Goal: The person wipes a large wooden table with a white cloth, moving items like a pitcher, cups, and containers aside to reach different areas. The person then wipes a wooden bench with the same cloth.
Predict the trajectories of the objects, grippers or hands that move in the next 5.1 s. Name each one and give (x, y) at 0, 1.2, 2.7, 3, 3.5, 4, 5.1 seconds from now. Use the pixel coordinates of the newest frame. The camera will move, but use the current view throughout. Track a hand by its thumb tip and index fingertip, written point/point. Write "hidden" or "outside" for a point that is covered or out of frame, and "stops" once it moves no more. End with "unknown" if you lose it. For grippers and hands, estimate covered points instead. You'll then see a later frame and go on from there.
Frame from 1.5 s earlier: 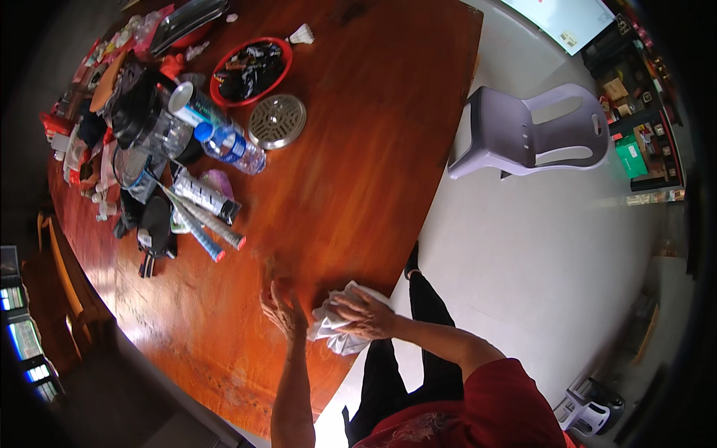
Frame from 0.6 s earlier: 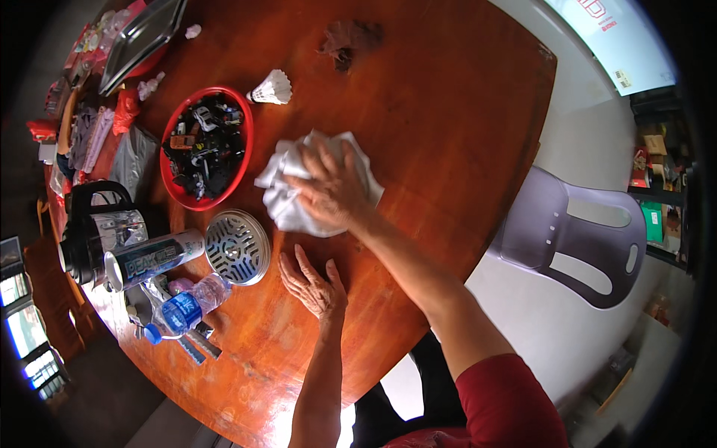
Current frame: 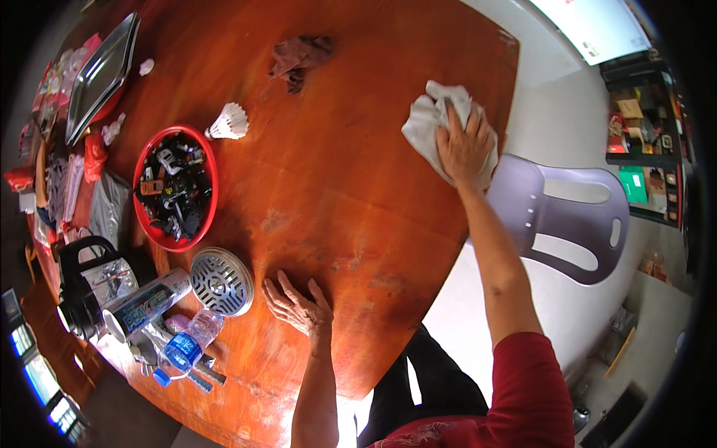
white cloth: (446, 132) (472, 109) (340, 110) (349, 202) (330, 227) (456, 159) (291, 191)
crumpled brown rag: (299, 59) (299, 59) (222, 95) stops
right hand: (442, 130)/(447, 106) (464, 112)/(462, 89) (325, 131)/(310, 108) (338, 220)/(312, 209) (314, 259)/(293, 223) (454, 172)/(448, 153) (281, 207)/(263, 194)

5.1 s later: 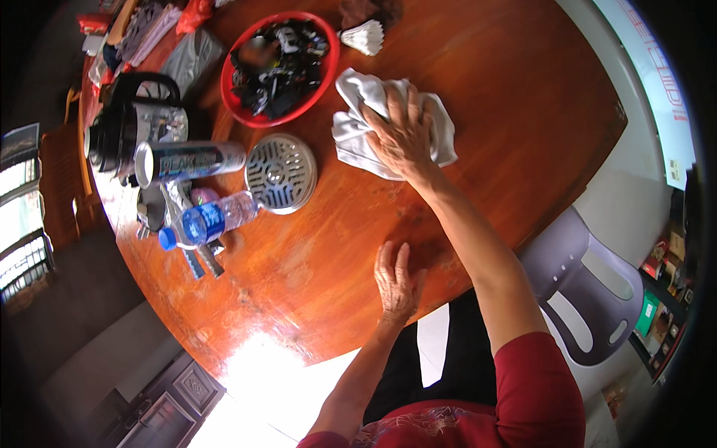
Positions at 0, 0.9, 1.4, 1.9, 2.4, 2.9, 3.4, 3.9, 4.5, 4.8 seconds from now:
white cloth: (390, 125) (305, 335) (418, 299) (479, 193) (539, 51) outside outside outside outside (562, 22)
left hand: (419, 271)/(403, 246) (271, 344)/(261, 344) (279, 328)/(261, 332) (370, 261)/(350, 240) (436, 84)/(419, 54) (428, 70)/(404, 34) (437, 74)/(410, 41) (441, 74)/(410, 47) (427, 65)/(401, 36) (413, 62)/(395, 32)
right hand: (371, 136)/(363, 114) (306, 351)/(283, 344) (416, 318)/(399, 313) (469, 223)/(466, 199) (522, 68)/(526, 45) (404, 14)/outside outside (308, 10)/outside outside (548, 22)/(556, 15)

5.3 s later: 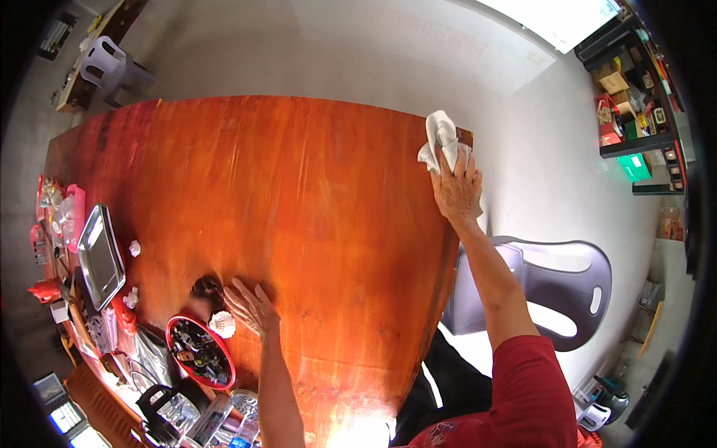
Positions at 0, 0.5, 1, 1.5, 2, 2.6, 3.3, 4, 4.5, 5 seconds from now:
white cloth: (447, 151) (402, 287) (360, 407) (365, 406) (340, 373) (314, 407) outside (352, 435) (334, 422) outside
left hand: (260, 288)/(235, 279) (364, 379)/(339, 368) (352, 413)/(333, 408) (361, 417)/(331, 421) (366, 418)/(334, 423) (360, 422)/(332, 429) outside unknown
right hand: (432, 173)/(438, 150) (390, 309)/(393, 291) (367, 415)/(356, 410) (363, 414)/(342, 413) (337, 378)/(315, 375) (305, 405)/(290, 401) outside (355, 436)/(340, 433) (328, 421)/(317, 416) outside

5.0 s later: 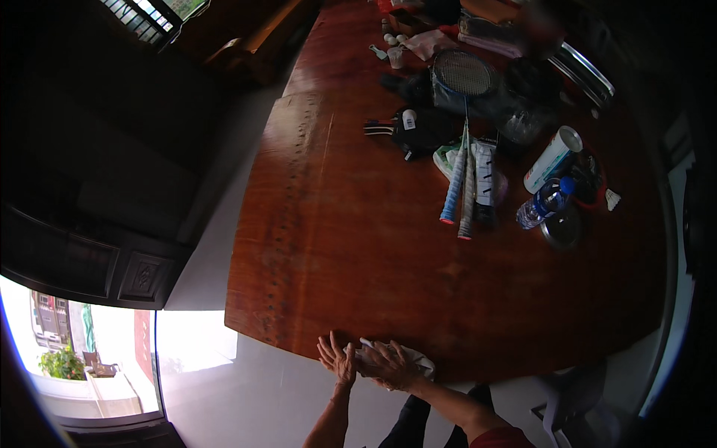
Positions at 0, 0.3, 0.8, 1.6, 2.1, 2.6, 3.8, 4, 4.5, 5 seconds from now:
white cloth: (398, 363) (453, 366) (530, 326) (306, 347) (269, 271) (268, 298) (249, 311) (255, 289) (266, 222) (280, 158)
left hand: (352, 343)/(331, 332) (367, 349)/(329, 333) (377, 360)/(343, 355) (309, 368)/(302, 363) (248, 328)/(235, 320) (250, 304)/(250, 310) (234, 330)/(237, 329) (226, 326)/(228, 326) (223, 288)/(225, 288) (222, 246)/(222, 248)
right hand: (372, 376)/(358, 362) (435, 382)/(425, 372) (523, 313)/(540, 298) (302, 364)/(283, 354) (266, 274)/(256, 258) (269, 310)/(251, 295) (243, 309)/(249, 295) (254, 281)/(261, 270) (264, 214)/(273, 202) (277, 152)/(287, 141)

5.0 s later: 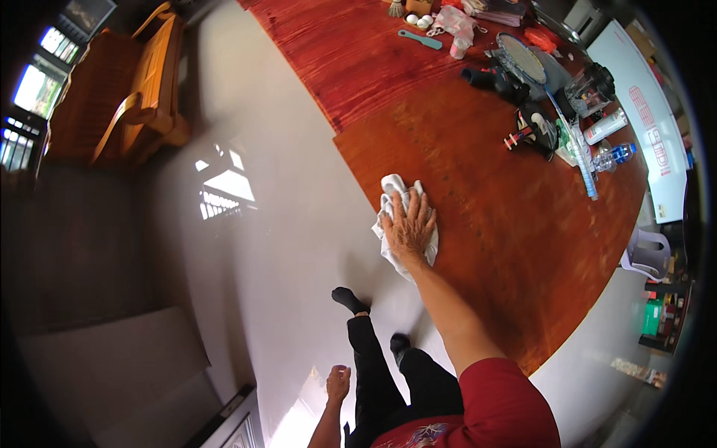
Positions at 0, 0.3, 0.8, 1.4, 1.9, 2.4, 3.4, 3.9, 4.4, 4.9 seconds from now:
white cloth: (403, 222) (383, 171) (497, 256) (429, 119) (407, 192) (252, 112) (129, 113) (108, 146) (112, 142) (134, 104)
left hand: (349, 368)/(345, 368) (323, 334)/(320, 335) (288, 282)/(286, 285) (302, 210)/(301, 215) (271, 207)/(271, 215) (194, 194)/(197, 201) (116, 145)/(122, 151) (117, 145)/(123, 153) (118, 142)/(125, 146) (118, 138)/(114, 148)
right hand: (386, 216)/(397, 194) (368, 167)/(376, 143) (495, 236)/(514, 240) (412, 112)/(438, 101) (409, 172)/(429, 165) (261, 91)/(254, 100) (128, 120)/(126, 108) (105, 155)/(101, 149) (109, 149)/(105, 150) (133, 108)/(135, 99)

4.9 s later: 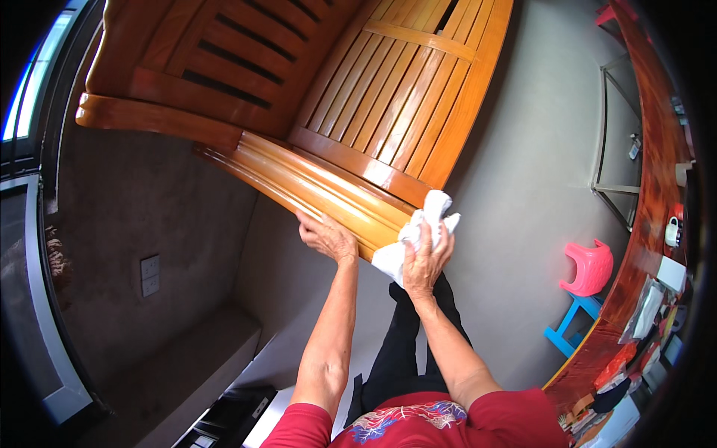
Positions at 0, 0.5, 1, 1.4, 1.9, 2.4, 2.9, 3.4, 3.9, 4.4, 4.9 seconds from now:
white cloth: (417, 237) (396, 221) (285, 186) (218, 162) (284, 193) (317, 178) (389, 202) (136, 109) (206, 107) (103, 55) outside
left hand: (323, 214)/(302, 214) (333, 217)/(311, 209) (352, 220)/(323, 214) (362, 218)/(334, 212) (349, 220)/(322, 215) (341, 214)/(318, 211) (344, 214)/(315, 212) (316, 182)/(289, 187) (316, 188)/(289, 194) stops
right hand: (408, 239)/(426, 221) (389, 227)/(383, 202) (272, 195)/(258, 191) (206, 167)/(202, 159) (276, 196)/(263, 184) (307, 178)/(303, 148) (367, 182)/(362, 165) (152, 129)/(135, 105) (216, 118)/(198, 99) (99, 70)/(104, 58) outside

